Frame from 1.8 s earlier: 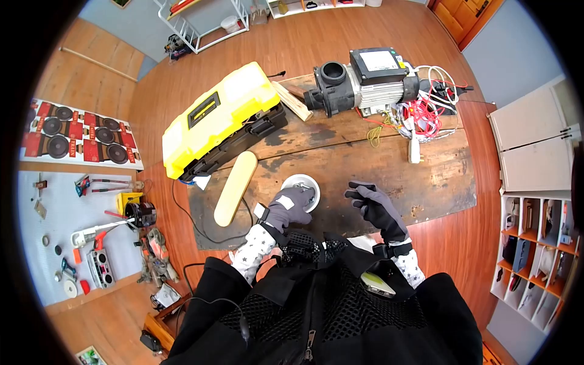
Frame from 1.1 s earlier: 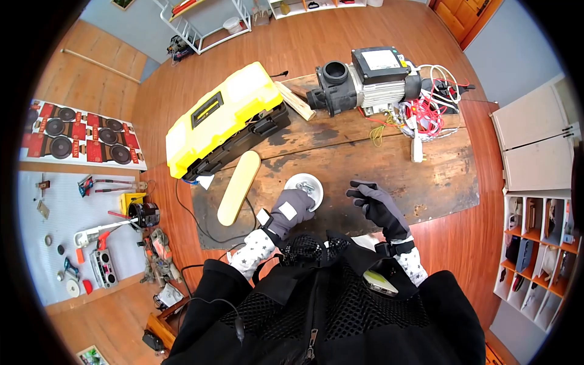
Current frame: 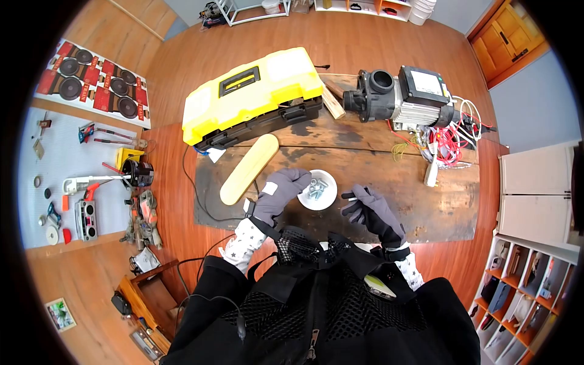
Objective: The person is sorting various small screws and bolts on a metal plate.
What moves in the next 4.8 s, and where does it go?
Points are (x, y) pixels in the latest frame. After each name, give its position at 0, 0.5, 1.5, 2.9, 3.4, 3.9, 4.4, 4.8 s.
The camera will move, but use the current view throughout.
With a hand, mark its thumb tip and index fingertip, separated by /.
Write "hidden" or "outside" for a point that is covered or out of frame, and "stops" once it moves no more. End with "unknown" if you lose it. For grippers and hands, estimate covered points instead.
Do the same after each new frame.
silver bolt: (351, 199) (339, 188) hidden (343, 187) (340, 184) (337, 181) hidden hidden
small silver nut: hidden hidden (321, 182) (340, 185) (338, 183) (335, 180) hidden hidden
left hand: (309, 176)/(309, 174) (312, 156)/(326, 161) (313, 169)/(332, 162) (338, 191)/(344, 174) (336, 190)/(341, 178) (336, 185)/(338, 170) (335, 185)/(338, 165) (330, 191)/(335, 173)
right hand: (356, 184)/(346, 194) (351, 181)/(343, 183) (358, 176)/(349, 176) (353, 178)/(346, 183) (348, 179)/(341, 188) (345, 177)/(337, 187) (347, 176)/(336, 185) (338, 180)/(332, 192)

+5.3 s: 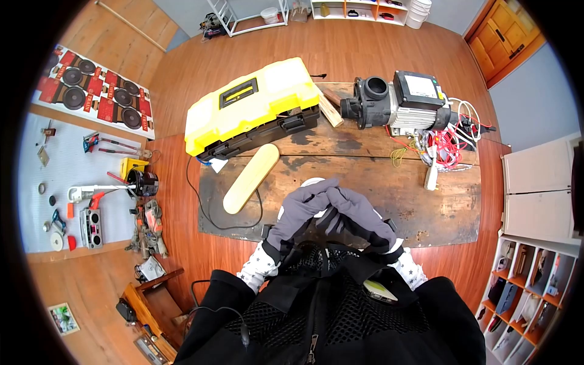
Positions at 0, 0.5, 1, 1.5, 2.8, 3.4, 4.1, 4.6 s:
left hand: (327, 195)/(332, 181) (330, 214)/(336, 194) (328, 207)/(329, 187) (330, 207)/(331, 189) (326, 211)/(329, 194) (328, 210)/(331, 198) (317, 200)/(318, 182) (319, 195)/(322, 212)
right hand: (335, 191)/(323, 201) (335, 207)/(331, 211) (333, 192)/(327, 208) (331, 199)/(329, 202) (331, 200)/(328, 214) (328, 210)/(329, 203) (343, 183)/(334, 215) (329, 206)/(331, 203)

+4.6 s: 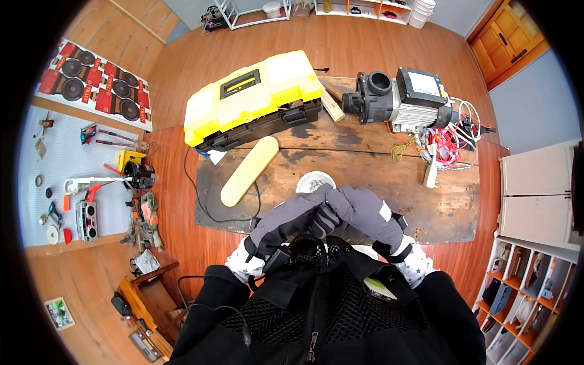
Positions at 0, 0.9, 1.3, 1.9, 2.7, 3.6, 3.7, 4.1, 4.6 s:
silver bolt: (336, 196) (335, 198) (322, 200) (324, 197) (327, 193) hidden hidden hidden hidden
left hand: (320, 188)/(322, 205) (329, 199)/(328, 189) (323, 184)/(342, 193) (330, 193)/(325, 195) (309, 188)/(315, 172) (325, 184)/(326, 187) (323, 185)/(322, 186) (323, 192)/(318, 194) (315, 185)/(317, 185)
right hand: (331, 199)/(332, 197) (339, 182)/(337, 206) (334, 199)/(333, 191) (335, 193)/(336, 185) (331, 174)/(328, 205) (331, 174)/(326, 202) (328, 175)/(325, 203) (324, 174)/(324, 203) (320, 173)/(323, 201)

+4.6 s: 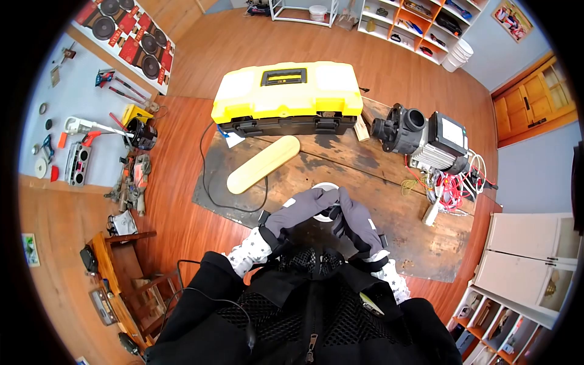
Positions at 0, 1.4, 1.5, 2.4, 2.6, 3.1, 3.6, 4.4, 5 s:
small white bowl: (325, 202) (325, 202) (325, 202) (325, 202) (325, 202) (327, 202) (342, 200) (350, 201) (359, 198)
left hand: (334, 197)/(332, 197) (339, 209)/(334, 207) (335, 204)/(333, 208) (335, 193)/(332, 211) (325, 186)/(326, 208) (311, 187)/(303, 199) (333, 195)/(323, 208) (342, 195)/(331, 208) (349, 191)/(337, 205)
right hand: (342, 187)/(335, 214) (344, 189)/(336, 215) (344, 189)/(335, 214) (342, 189)/(335, 211) (345, 186)/(340, 206) (349, 196)/(346, 210) (357, 200)/(355, 212) (367, 205)/(362, 219) (374, 204)/(368, 216)

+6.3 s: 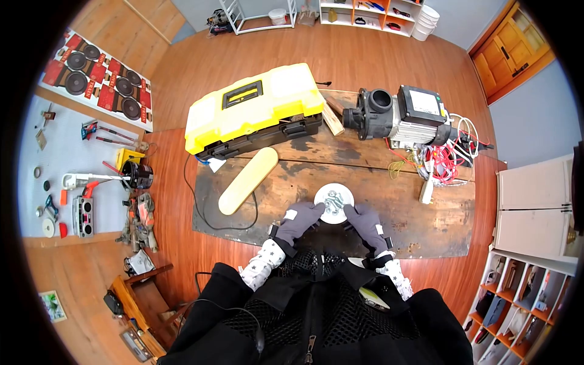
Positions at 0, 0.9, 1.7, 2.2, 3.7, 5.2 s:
small white bowl: (334, 203) (334, 203) (329, 188) (337, 197) (337, 201) (338, 205)
left hand: (323, 203)/(317, 213) (327, 215)/(334, 193) (325, 204)/(328, 188) (324, 212)/(337, 199) (331, 218)/(335, 205) (327, 220)/(328, 212)
right hand: (348, 205)/(348, 212) (345, 220)/(345, 223) (345, 216)/(347, 216) (349, 208)/(354, 209) (340, 220)/(342, 213) (342, 223)/(342, 214)

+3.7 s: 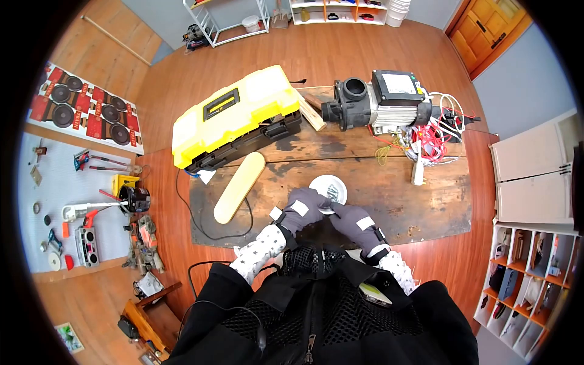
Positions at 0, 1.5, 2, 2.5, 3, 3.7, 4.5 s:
left hand: (324, 213)/(327, 199) (320, 215)/(321, 207) (319, 215)/(324, 205) (306, 207)/(307, 195) (304, 197)/(306, 188) (311, 196)/(311, 185) (298, 201)/(299, 191)
right hand: (333, 213)/(335, 206) (335, 216)/(335, 207) (336, 215)/(335, 206) (343, 208)/(342, 200) (328, 214)/(324, 206) (330, 209)/(326, 199) (311, 207)/(326, 208)

